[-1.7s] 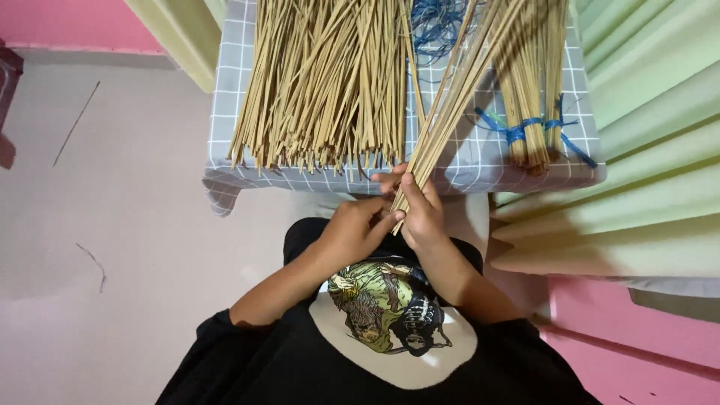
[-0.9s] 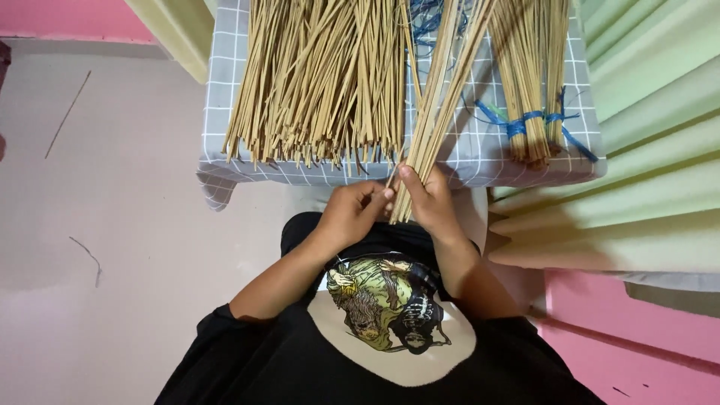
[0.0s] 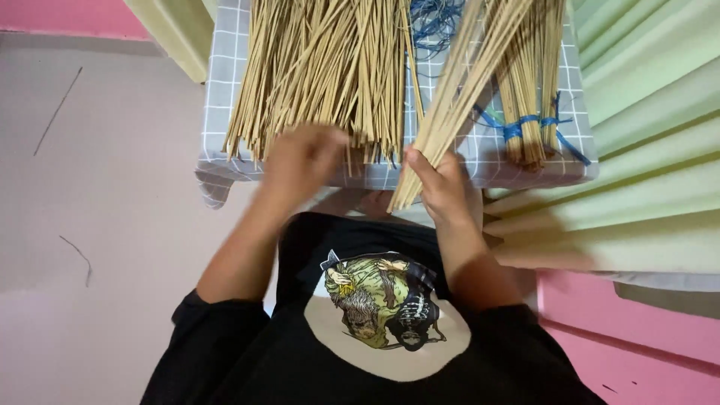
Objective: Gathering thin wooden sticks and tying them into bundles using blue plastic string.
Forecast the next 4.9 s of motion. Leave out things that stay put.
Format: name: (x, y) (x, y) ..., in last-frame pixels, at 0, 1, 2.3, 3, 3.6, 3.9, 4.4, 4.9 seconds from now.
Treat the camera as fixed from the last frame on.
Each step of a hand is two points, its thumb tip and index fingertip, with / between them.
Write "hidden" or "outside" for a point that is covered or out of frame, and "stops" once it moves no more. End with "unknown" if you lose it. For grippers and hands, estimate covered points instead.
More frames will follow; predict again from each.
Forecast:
small bunch of wooden sticks: (461, 84) (496, 60) (492, 47) (465, 44) (499, 41) (485, 37) (469, 41) (520, 45)
left hand: (337, 138)/(338, 133) (252, 103)/(251, 104) (247, 101)/(244, 103) (380, 168)/(382, 178) (238, 94)/(236, 96) (255, 103)/(253, 96) (400, 172)/(404, 172) (259, 83)/(257, 88)
right hand: (411, 150)/(411, 148) (455, 132)/(445, 132) (438, 125)/(435, 119) (395, 141)/(397, 128) (437, 135)/(433, 127) (426, 135)/(423, 128) (404, 140)/(401, 133) (447, 131)/(440, 124)

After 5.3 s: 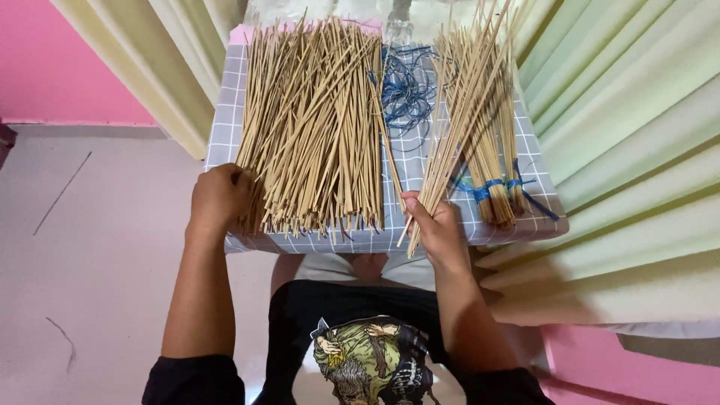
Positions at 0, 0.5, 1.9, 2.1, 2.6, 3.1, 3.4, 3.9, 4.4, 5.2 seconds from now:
small bunch of wooden sticks: (456, 124) (427, 126) (421, 135) (434, 131) (460, 129) (422, 139) (455, 134) (462, 131) (405, 143) (477, 130)
left hand: (243, 176)/(242, 178) (371, 244)/(376, 235) (377, 236)/(380, 240) (345, 209)/(348, 216) (236, 165)/(235, 170) (372, 248)/(372, 248) (301, 197)/(303, 213) (233, 164)/(231, 160) (374, 249)/(379, 252) (303, 203)/(305, 205)
right hand: (413, 199)/(407, 194) (380, 206)/(376, 199) (387, 198)/(375, 193) (399, 193)/(388, 193) (419, 191)/(408, 194) (382, 202)/(379, 201) (408, 197)/(397, 201) (413, 197)/(403, 203) (390, 199)/(374, 211) (430, 191)/(422, 197)

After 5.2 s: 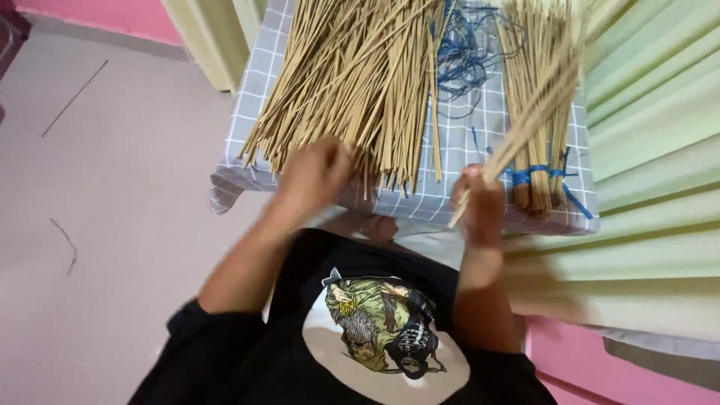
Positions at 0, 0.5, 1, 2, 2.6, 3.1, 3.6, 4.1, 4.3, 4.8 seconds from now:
small bunch of wooden sticks: (538, 113) (540, 108) (531, 110) (524, 112) (510, 108) (453, 103) (531, 112) (501, 110) (446, 114) (518, 125)
left hand: (345, 154)/(345, 156) (257, 99)/(259, 103) (293, 121)/(293, 118) (367, 170)/(365, 178) (292, 104)/(290, 107) (386, 200)/(384, 205) (268, 119)/(259, 128) (300, 142)/(294, 140) (388, 212)/(382, 215) (319, 93)/(310, 108)
right hand: (472, 168)/(461, 172) (479, 174)/(468, 178) (468, 168)/(454, 173) (465, 163)/(451, 173) (453, 171)/(440, 181) (405, 172)/(393, 199) (466, 180)/(448, 184) (440, 175)/(425, 181) (407, 177)/(393, 182) (465, 175)/(448, 178)

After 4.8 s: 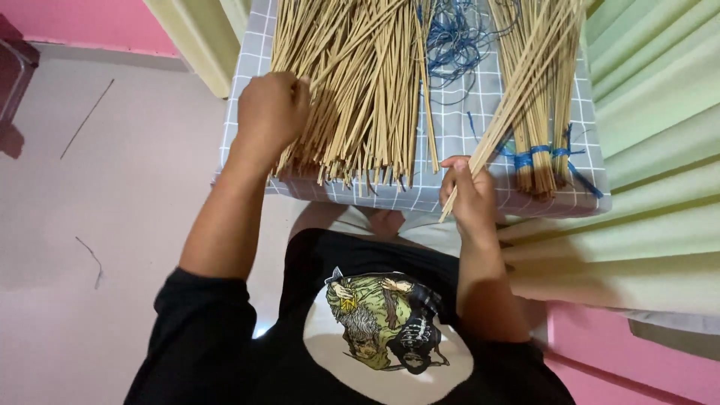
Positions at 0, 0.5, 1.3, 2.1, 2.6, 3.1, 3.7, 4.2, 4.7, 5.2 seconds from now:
small bunch of wooden sticks: (512, 101) (454, 103) (455, 62) (434, 53) (409, 64) hidden hidden hidden hidden hidden
thick bundle of wooden sticks: (537, 107) (537, 107) (537, 107) (537, 107) (537, 107) (537, 107) (537, 107) (537, 107) (537, 107) (570, 75)
left hand: (304, 88)/(297, 104) (402, 201)/(402, 205) (310, 146)/(320, 145) (317, 160)/(328, 157) (319, 164)/(331, 163) (323, 164)/(333, 162) (373, 182)/(378, 175) (322, 148)/(322, 143) (355, 123)/(341, 124) (381, 206)/(381, 205)
right hand: (460, 159)/(443, 163) (426, 163)/(400, 170) (445, 124)/(437, 114) (431, 107)/(421, 102) (426, 107)/(423, 106) (413, 132)/(419, 109) (411, 145)/(406, 145) (398, 131)/(402, 112) (473, 196)/(473, 183) (524, 157)/(547, 148)

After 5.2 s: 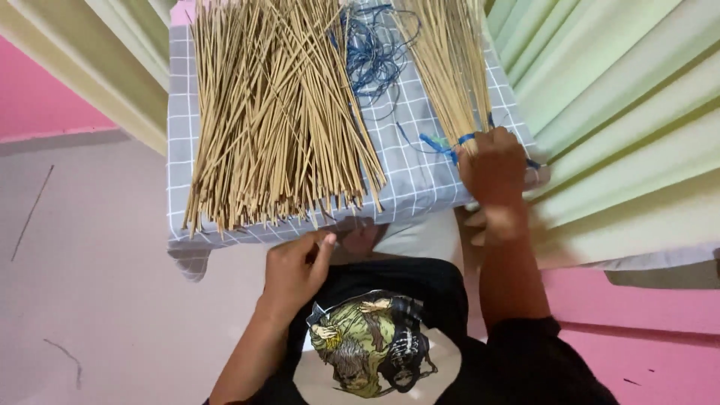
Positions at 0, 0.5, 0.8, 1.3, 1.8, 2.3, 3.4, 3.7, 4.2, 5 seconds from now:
thick bundle of wooden sticks: (452, 79) (454, 77) (411, 65) (423, 62) (485, 59) (341, 86) (325, 86) (333, 89) (319, 102) (272, 110)
blue plastic string tie: (468, 138) (477, 151) (431, 131) (515, 136) (557, 147) (363, 144) (351, 166) (362, 176) (344, 182) (347, 162)
left hand: (330, 235)/(330, 233) (345, 237)/(346, 236) (359, 207)/(363, 198) (357, 203)/(361, 194) (372, 212)/(376, 205) (375, 156)/(350, 119) (337, 169)/(341, 166) (346, 185)/(352, 190) (300, 161)/(300, 163) (272, 91)/(295, 115)
right hand: (460, 149)/(476, 137) (468, 162)/(484, 148) (424, 145)/(441, 126) (525, 124)/(535, 134) (559, 159)/(572, 139) (380, 160)/(384, 140) (367, 180)/(364, 187) (375, 183)/(374, 193) (374, 191)/(364, 193) (383, 164)/(372, 131)

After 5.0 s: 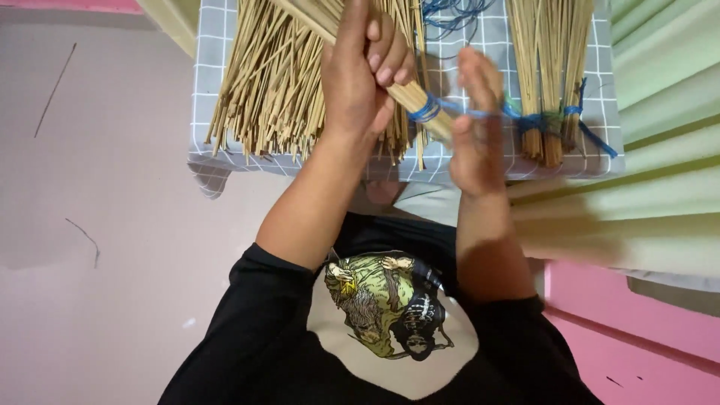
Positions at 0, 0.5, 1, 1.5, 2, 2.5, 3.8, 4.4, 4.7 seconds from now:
thick bundle of wooden sticks: (343, 28) (220, 79) (138, 83) (128, 90) (159, 39) (429, 3) (533, 28) (473, 51) (505, 33)
blue plastic string tie: (425, 110) (433, 98) (412, 121) hidden hidden hidden hidden hidden hidden
left hand: (351, 1)/(370, 40) (260, 44)/(301, 83) (166, 52)/(215, 90) (163, 67)/(212, 96) (261, 49)/(288, 95) (395, 107)/(398, 87) (312, 85)/(313, 83) (415, 137)/(417, 130) (335, 75)/(339, 79)
right hand: (453, 123)/(449, 80) (516, 94)/(508, 107) (467, 154)/(453, 159) outside (467, 1)/outside (399, 130)/(392, 121) (466, 120)/(453, 144) (423, 137)/(419, 138) (443, 131)/(436, 138)

